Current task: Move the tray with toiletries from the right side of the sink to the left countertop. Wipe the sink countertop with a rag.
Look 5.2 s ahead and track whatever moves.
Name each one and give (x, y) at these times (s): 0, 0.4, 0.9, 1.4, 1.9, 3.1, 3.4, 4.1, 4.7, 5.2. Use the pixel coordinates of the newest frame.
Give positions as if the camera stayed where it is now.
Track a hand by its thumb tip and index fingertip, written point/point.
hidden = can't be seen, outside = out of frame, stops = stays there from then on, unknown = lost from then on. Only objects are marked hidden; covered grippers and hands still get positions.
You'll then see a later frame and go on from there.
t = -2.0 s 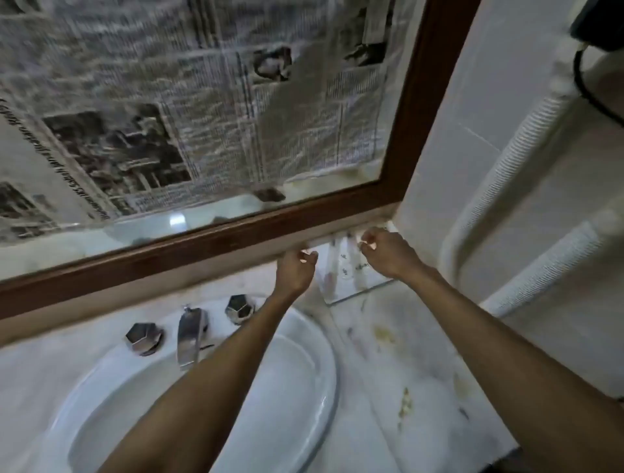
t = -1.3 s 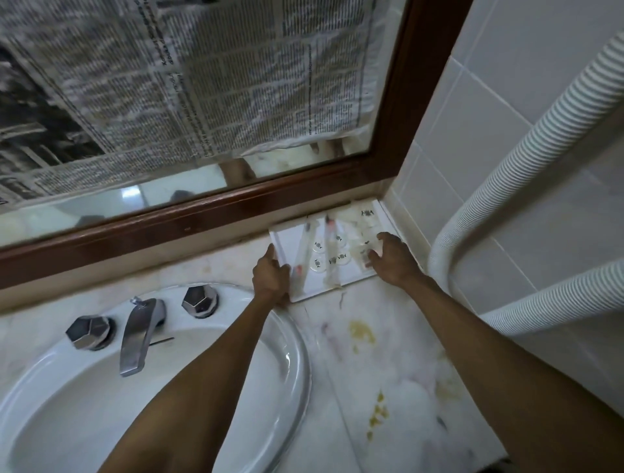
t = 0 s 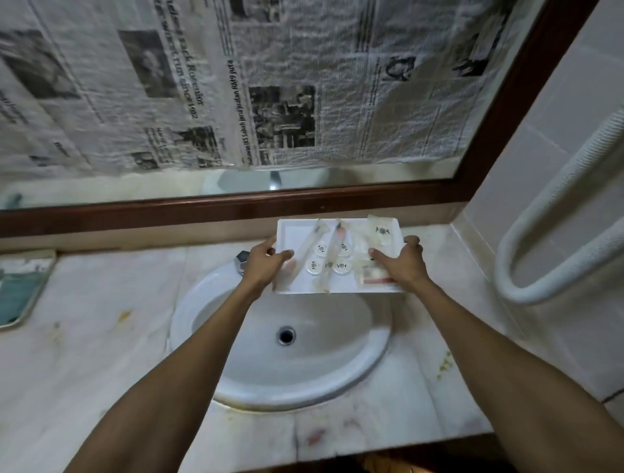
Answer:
white tray with toiletries: (338, 256) (211, 307) (23, 370) outside outside outside outside outside stops
folded green rag: (15, 295) (15, 295) (15, 295) (15, 295) (15, 295) (15, 295) (15, 295) (15, 295) (26, 294) (21, 274)
left hand: (290, 253)/(285, 240) (151, 326)/(139, 301) outside outside outside outside outside outside (12, 296)/(6, 297) (12, 264)/(9, 251)
right hand: (370, 251)/(402, 243) (247, 296)/(285, 276) (62, 344)/(111, 298) outside outside outside outside (2, 287)/(8, 284) (57, 283)/(71, 268) (56, 283)/(68, 266)

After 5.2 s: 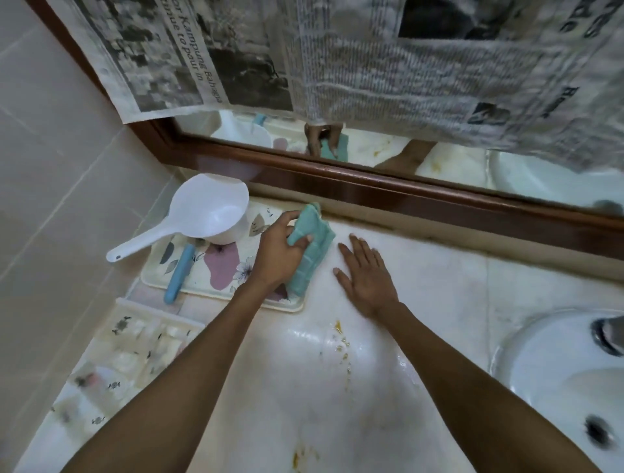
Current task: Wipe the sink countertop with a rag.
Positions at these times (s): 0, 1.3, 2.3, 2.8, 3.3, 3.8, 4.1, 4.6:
folded green rag: (308, 248) (352, 312) (375, 318) (389, 317) (399, 324) (434, 396) (466, 316) (432, 270)
left hand: (311, 238)/(304, 215) (372, 321)/(375, 292) (399, 317)/(392, 288) (414, 314)/(405, 285) (421, 328)/(422, 300) (458, 420)/(473, 392) (489, 335)/(500, 312) (454, 280)/(462, 260)
right hand: (339, 269)/(343, 243) (439, 281)/(449, 260) (453, 303)/(457, 276) (505, 333)/(507, 310) (528, 348)/(522, 328) (540, 337)/(536, 321) (554, 319)/(558, 302) (517, 293)/(517, 282)

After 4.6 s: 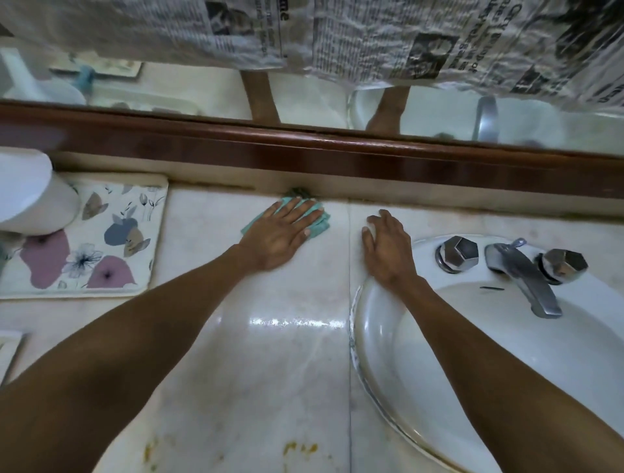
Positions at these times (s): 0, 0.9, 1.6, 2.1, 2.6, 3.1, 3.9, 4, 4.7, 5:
folded green rag: (287, 222) (194, 296) (101, 440) outside (95, 468) outside outside outside (237, 434) outside
left hand: (307, 229)/(317, 208) (220, 298)/(228, 270) (128, 447)/(134, 401) outside/(98, 434) (128, 467)/(115, 425) (145, 464)/(124, 429) outside/(311, 470) outside/(277, 438) (265, 431)/(252, 389) outside/(382, 469)
right hand: (368, 231)/(371, 221) (325, 296)/(333, 273) (194, 359)/(203, 322) (193, 363)/(205, 325) (193, 369)/(205, 328) (244, 408)/(245, 368) (401, 437)/(403, 385) (401, 439)/(403, 386) (407, 415)/(405, 377) (414, 412)/(404, 375)

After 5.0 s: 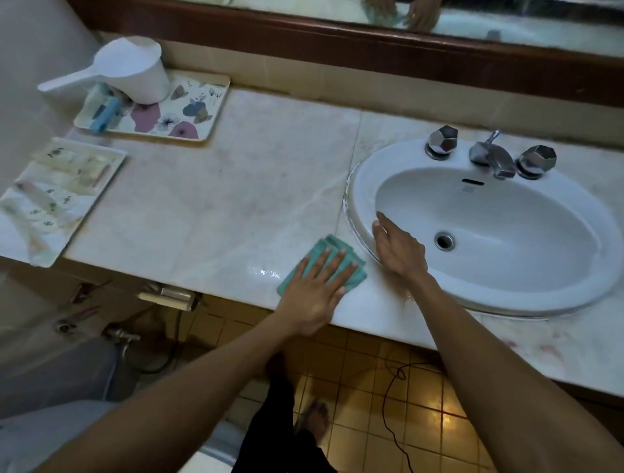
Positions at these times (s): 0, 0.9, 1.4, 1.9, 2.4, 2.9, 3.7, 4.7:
folded green rag: (323, 270) (339, 272) (452, 341) (464, 334) (440, 329) (590, 362) outside outside
left hand: (341, 287)/(350, 261) (359, 274)/(350, 246) (484, 340)/(454, 307) (473, 352)/(480, 322) (468, 331)/(441, 303) outside/(602, 340) outside outside
right hand: (379, 223)/(380, 213) (429, 266)/(428, 270) (553, 299)/(539, 307) (568, 294)/(548, 306) (583, 308)/(568, 288) outside outside outside

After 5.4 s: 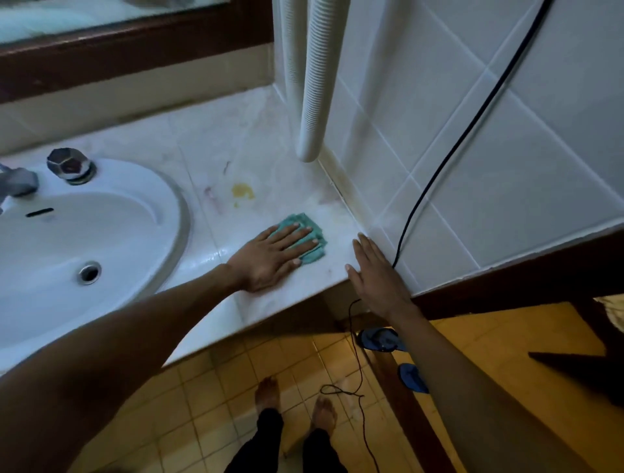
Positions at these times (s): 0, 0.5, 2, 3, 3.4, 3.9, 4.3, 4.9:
folded green rag: (295, 242) (315, 240) (234, 194) (231, 190) (188, 142) (203, 123) (221, 104) (243, 104)
left hand: (297, 257)/(312, 235) (325, 258)/(339, 237) (249, 195)/(235, 172) (246, 198)/(247, 177) (198, 146)/(195, 126) (217, 126)/(208, 108) (229, 107)/(232, 93) (253, 110)/(255, 95)
right hand: (349, 264)/(357, 238) (356, 262)/(360, 243) (322, 217)/(327, 209) (288, 204)/(296, 189) (249, 161)/(263, 144) (252, 145)/(263, 131) (259, 143)/(272, 131) (269, 141)/(278, 127)

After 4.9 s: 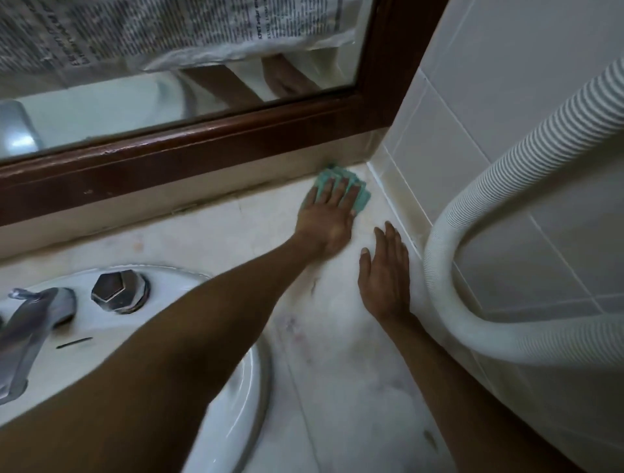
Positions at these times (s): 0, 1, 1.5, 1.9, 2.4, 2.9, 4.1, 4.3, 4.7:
folded green rag: (337, 197) (285, 214) (324, 423) (312, 441) outside outside outside outside outside
left hand: (351, 209)/(351, 183) (300, 223)/(298, 196) (344, 448)/(343, 398) (342, 462)/(324, 414) outside outside outside outside outside
right hand: (369, 251)/(380, 230) (372, 279)/(390, 256) (398, 378)/(405, 341) (397, 429)/(400, 386) outside outside outside outside outside

